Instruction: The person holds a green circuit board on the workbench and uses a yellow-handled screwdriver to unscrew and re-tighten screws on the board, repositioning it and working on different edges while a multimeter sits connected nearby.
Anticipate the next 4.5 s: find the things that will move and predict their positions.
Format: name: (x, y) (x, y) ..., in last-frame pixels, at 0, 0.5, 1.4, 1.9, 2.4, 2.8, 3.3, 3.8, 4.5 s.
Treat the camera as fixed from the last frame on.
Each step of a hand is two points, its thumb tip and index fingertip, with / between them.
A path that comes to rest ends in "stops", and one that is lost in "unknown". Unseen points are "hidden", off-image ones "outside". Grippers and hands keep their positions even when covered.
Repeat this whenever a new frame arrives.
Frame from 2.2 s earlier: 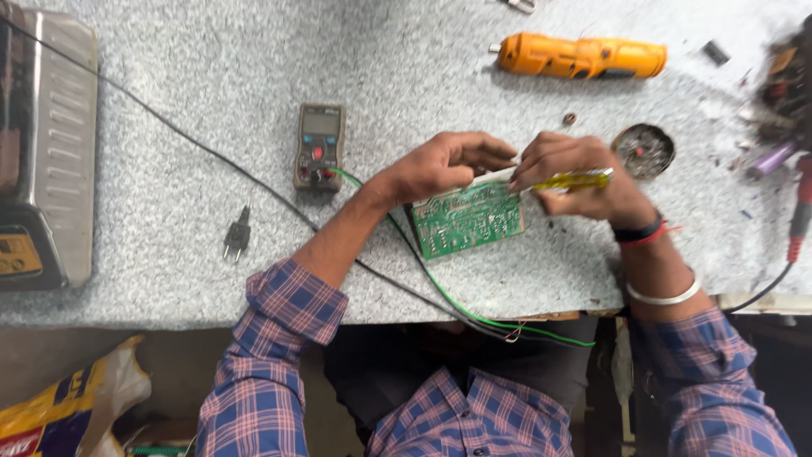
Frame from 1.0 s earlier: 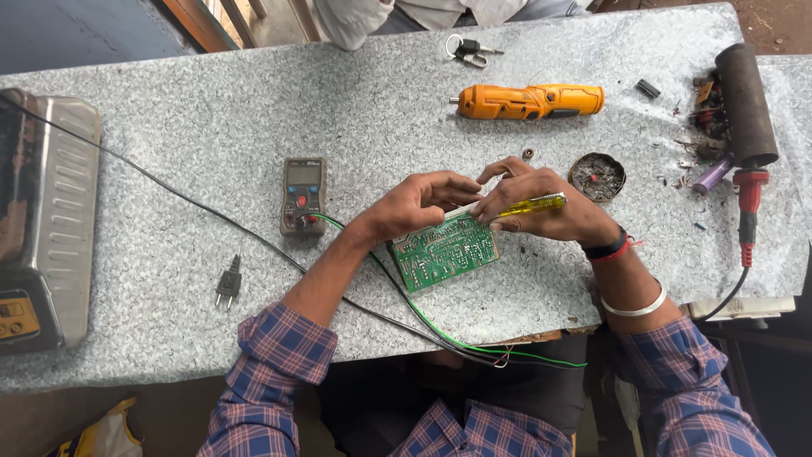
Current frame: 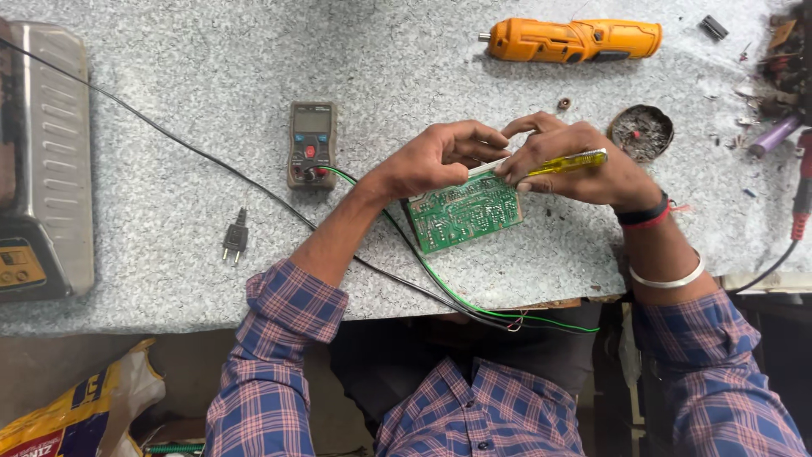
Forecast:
yellow-handled screwdriver: (560, 165) (561, 165) (607, 123) (555, 126) (558, 131) (554, 128) (559, 124) (573, 121) (591, 124)
left hand: (458, 178)/(503, 144) (477, 181)/(503, 142) (480, 184)/(496, 146) (480, 183)/(484, 162) (479, 189)/(487, 168) (480, 190)/(490, 168) (483, 191)/(490, 169) (480, 186)/(490, 164) (475, 175)/(480, 162)
right hand: (522, 197)/(512, 183) (521, 193)/(513, 183) (558, 136)/(542, 149) (513, 140)/(517, 151) (511, 140)/(516, 146) (514, 136)/(522, 142) (519, 129)/(537, 136) (538, 112)/(562, 96) (481, 189)/(476, 148)

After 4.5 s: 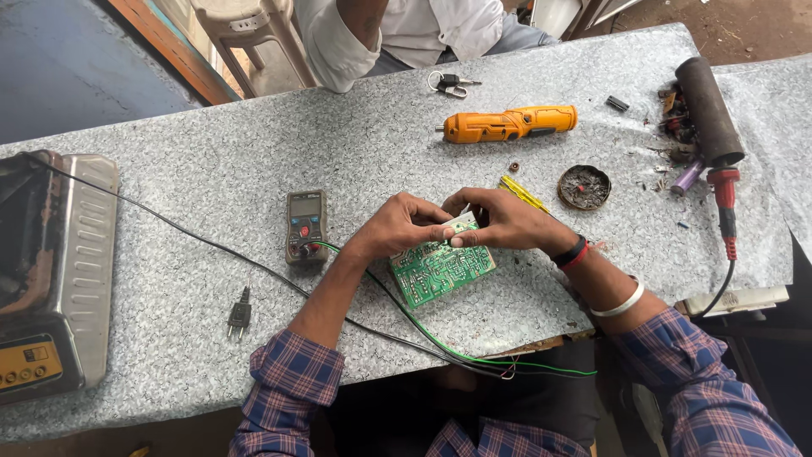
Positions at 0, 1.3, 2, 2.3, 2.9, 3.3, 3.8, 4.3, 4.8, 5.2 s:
left hand: (448, 237)/(452, 226) (441, 222)/(443, 226) (433, 250)/(445, 227) (438, 240)/(439, 223) stops
right hand: (454, 247)/(447, 215) (445, 235)/(433, 209) (445, 232)/(437, 210) (452, 227)/(454, 212) (449, 230)/(464, 217) (448, 239)/(464, 223) (451, 231)/(457, 224) (452, 235)/(462, 226) (451, 230)/(458, 222) (451, 231)/(465, 223)

